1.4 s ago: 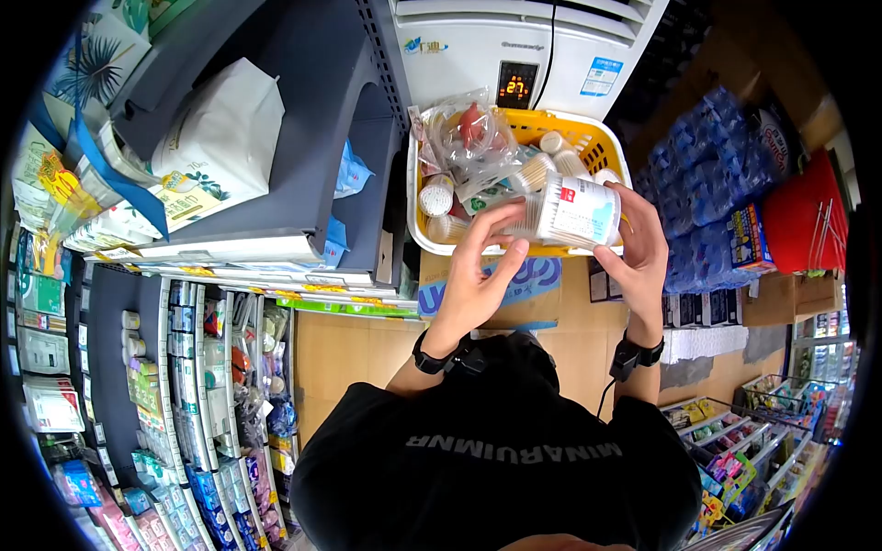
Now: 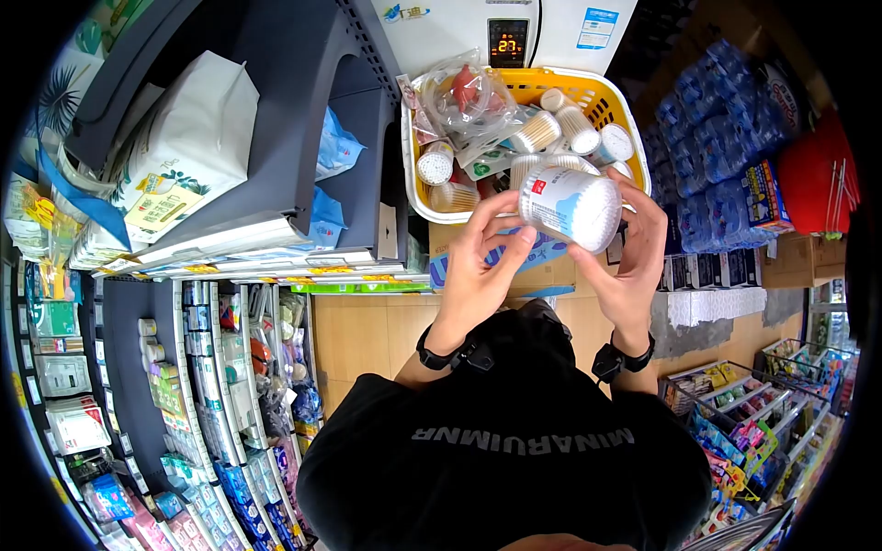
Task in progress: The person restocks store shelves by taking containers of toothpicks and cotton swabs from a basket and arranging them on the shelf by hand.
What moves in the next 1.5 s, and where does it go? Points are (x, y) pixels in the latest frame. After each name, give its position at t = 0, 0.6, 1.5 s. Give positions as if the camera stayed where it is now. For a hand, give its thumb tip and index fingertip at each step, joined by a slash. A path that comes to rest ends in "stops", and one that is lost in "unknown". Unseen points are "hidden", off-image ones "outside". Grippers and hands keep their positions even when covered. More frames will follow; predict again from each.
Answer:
left hand: (532, 233)/(519, 195) (555, 246)/(526, 192) (526, 231)/(535, 202)
right hand: (568, 248)/(623, 186) (550, 260)/(605, 201) (578, 267)/(635, 196)

